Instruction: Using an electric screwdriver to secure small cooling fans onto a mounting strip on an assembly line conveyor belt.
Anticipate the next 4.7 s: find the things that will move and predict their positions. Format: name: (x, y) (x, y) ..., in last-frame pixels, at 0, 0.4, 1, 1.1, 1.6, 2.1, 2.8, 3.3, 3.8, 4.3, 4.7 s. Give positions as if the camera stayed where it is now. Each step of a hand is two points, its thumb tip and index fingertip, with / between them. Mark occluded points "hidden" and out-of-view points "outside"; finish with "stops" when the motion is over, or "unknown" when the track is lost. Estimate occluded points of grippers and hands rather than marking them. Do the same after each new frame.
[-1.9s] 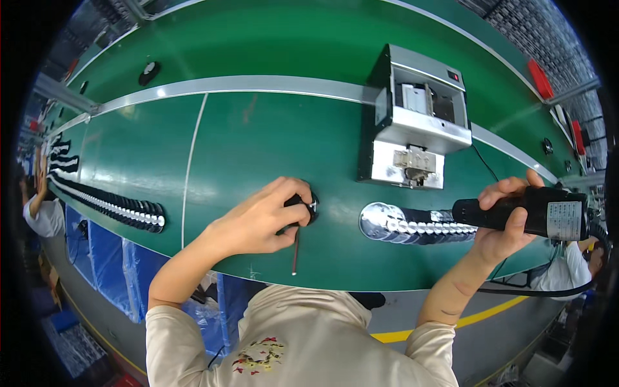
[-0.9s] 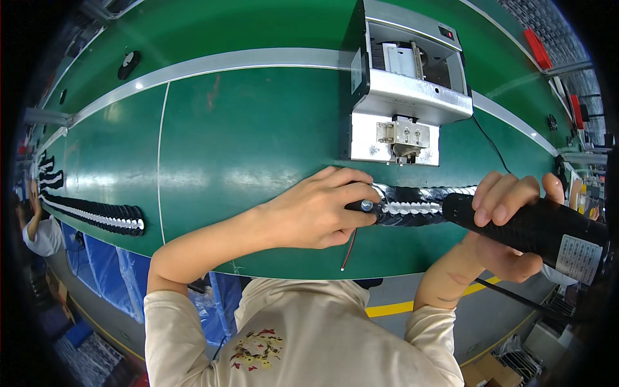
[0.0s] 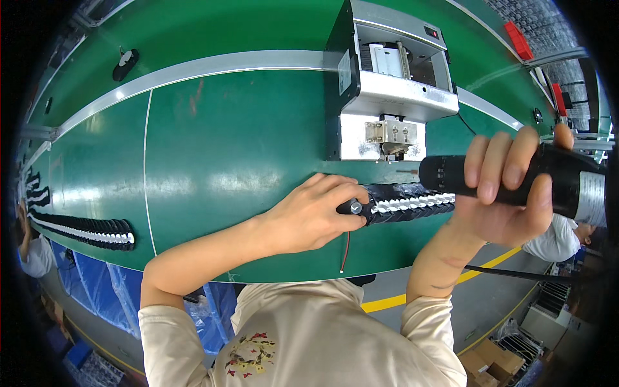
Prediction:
black electric screwdriver: (522, 182) (521, 135) (483, 208) (475, 205) (451, 216) (514, 160) (467, 233) (441, 269) (516, 238) (515, 235) (503, 237)
small black fan with red wire: (353, 206) (352, 208) (359, 209) (360, 209) (361, 211) (364, 208) (366, 211) (368, 212) (357, 214) (195, 34) (231, 18)
small black fan with red wire: (125, 64) (125, 64) (125, 64) (125, 64) (125, 64) (125, 64) (125, 64) (125, 64) (125, 64) (125, 64) (184, 15)
left hand: (350, 229)/(359, 224) (345, 230)/(357, 226) (343, 230)/(358, 222) (342, 231)/(358, 224) (345, 231)/(358, 226) (346, 230)/(359, 222) (345, 231)/(358, 226) (345, 237)/(359, 228) (334, 238)/(355, 224) (209, 55)/(214, 40) (276, 32)/(264, 29)
right hand: (547, 202)/(566, 116) (510, 116)/(518, 57) (471, 207)/(508, 150) (455, 203)/(493, 152) (405, 219)/(450, 185) (530, 154)/(556, 94) (452, 240)/(498, 193) (403, 272)/(446, 247) (524, 261)/(565, 205) (493, 243)/(531, 188) (493, 246)/(532, 194)

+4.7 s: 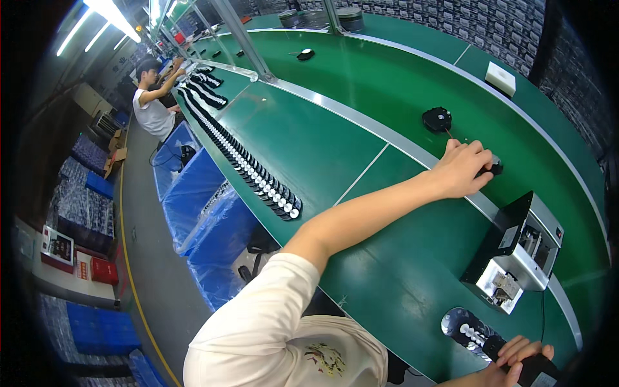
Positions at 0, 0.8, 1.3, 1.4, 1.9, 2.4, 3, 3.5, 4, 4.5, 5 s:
black electric screwdriver: (524, 365) (527, 362) (529, 360) (536, 355) (557, 307) (529, 343) (511, 348) (553, 318) (517, 355) (504, 358) (501, 361)
small black fan with red wire: (491, 166) (444, 278) (464, 317) (464, 318) (464, 318) stops
left hand: (487, 177)/(482, 169) (412, 291)/(423, 285) (436, 333)/(452, 332) (436, 334)/(453, 333) (439, 332)/(451, 333) (436, 332)/(448, 333) stops
right hand: (517, 367)/(552, 346) (511, 365)/(549, 341) (515, 363)/(555, 337) (526, 357)/(565, 330) (553, 294)/(576, 270) (521, 336)/(550, 323) (490, 334)/(515, 330) (552, 307)/(584, 280) (507, 352)/(539, 339) (486, 354)/(518, 344) (482, 351)/(510, 346)

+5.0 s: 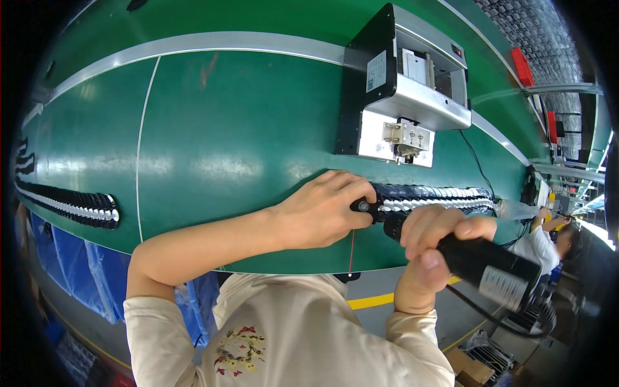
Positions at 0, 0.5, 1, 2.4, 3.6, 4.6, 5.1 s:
black electric screwdriver: (466, 255) (521, 247) (527, 241) (514, 243) (480, 265) (422, 236) (424, 244)
small black fan with red wire: (364, 204) (356, 201) (325, 204) (241, 164) (302, 197) stops
left hand: (350, 226)/(363, 223) (348, 226)/(367, 213) (313, 227)/(316, 186) (199, 121)/(243, 134) (303, 217)/(321, 176) (307, 215)/(323, 177) (308, 214)/(324, 177)
right hand: (427, 252)/(466, 227) (511, 251)/(548, 206) (507, 241)/(537, 195) (491, 251)/(522, 202) (506, 326)/(544, 227) (474, 297)/(431, 197) (469, 314)/(438, 207)

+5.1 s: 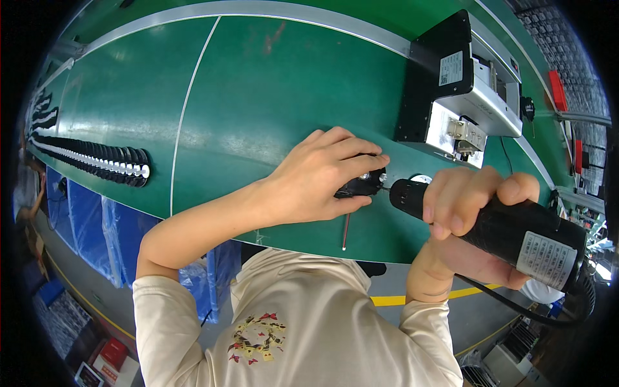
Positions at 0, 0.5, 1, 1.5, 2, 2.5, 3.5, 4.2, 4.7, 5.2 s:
black electric screwdriver: (493, 225) (520, 239) (515, 233) (507, 227) (504, 221) (499, 221) (491, 216) (474, 243) (467, 245) (544, 238)
small black fan with red wire: (361, 180) (373, 186) (378, 188) (371, 184) (366, 179) (366, 178) (365, 180) (366, 183) (394, 197) (395, 203)
left hand: (360, 197)/(382, 161) (364, 194)/(380, 165) (361, 194)/(383, 163) (355, 199)/(388, 161) (336, 197)/(389, 160) (346, 191)/(388, 162) (362, 201)/(389, 157) stops
right hand: (519, 298)/(513, 189) (552, 317)/(566, 222) (550, 311)/(549, 214) (552, 300)/(542, 192) (551, 292)/(539, 188) (541, 298)/(526, 190) (540, 295)/(520, 189) (492, 304)/(480, 214) (431, 229)/(444, 203) (551, 307)/(571, 200)

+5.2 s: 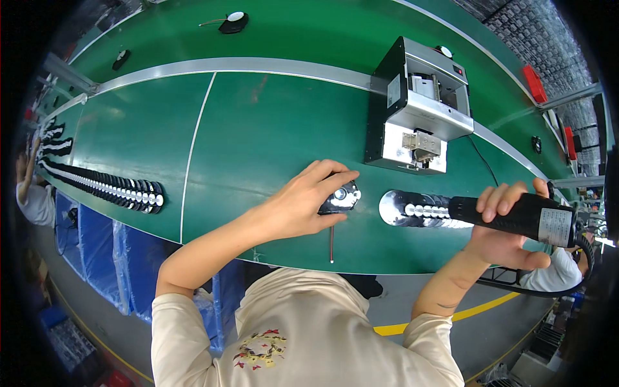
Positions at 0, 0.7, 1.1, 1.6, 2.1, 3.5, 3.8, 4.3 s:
black electric screwdriver: (516, 215) (507, 183) (507, 183) (507, 183) (507, 183) (499, 195) (504, 224) (505, 226)
small black fan with red wire: (339, 196) (477, 65) stops
small black fan with red wire: (443, 52) (443, 52) (457, 69) (504, 84) (356, 63) (171, 117) stops
small black fan with red wire: (233, 22) (233, 22) (263, 25) (273, 63) (213, 99) (154, 104) stops
small black fan with red wire: (121, 59) (121, 59) (121, 59) (121, 59) (121, 59) (121, 59) (181, 40) (204, 17)
left hand: (341, 219)/(357, 175) (334, 12)/outside (267, 43)/(268, 16) (266, 81)/(284, 50) (211, 108)/(228, 64) (167, 68)/(165, 45) (188, 53)/(176, 30) (226, 19)/(221, 16)
right hand: (545, 279)/(536, 170) (489, 74)/(488, 78) (448, 70)/(472, 67) (502, 95)/(502, 65) (426, 45)/(424, 4) (507, 243)/(503, 135) (502, 270)/(506, 189) (509, 262)/(514, 190)

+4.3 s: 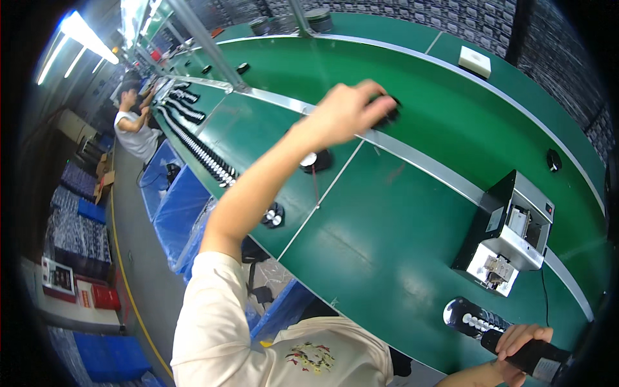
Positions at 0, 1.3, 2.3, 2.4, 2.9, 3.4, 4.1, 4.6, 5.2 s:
black electric screwdriver: (527, 353) (543, 343) (554, 306) (555, 301) (541, 305) (517, 323) (518, 325) (550, 287) (506, 341)
small black fan with red wire: (384, 109) (466, 309) (451, 304) (450, 305) (446, 303) (445, 306) stops
left hand: (391, 104)/(385, 95) (440, 324)/(456, 322) (434, 320)/(442, 318) stops
right hand: (513, 382)/(546, 325) (524, 381)/(551, 308) (560, 309)/(584, 262) (560, 300)/(583, 256) (540, 304)/(560, 271) (503, 319)/(533, 298) (504, 331)/(535, 298) (553, 279)/(570, 245) (495, 343)/(527, 320)

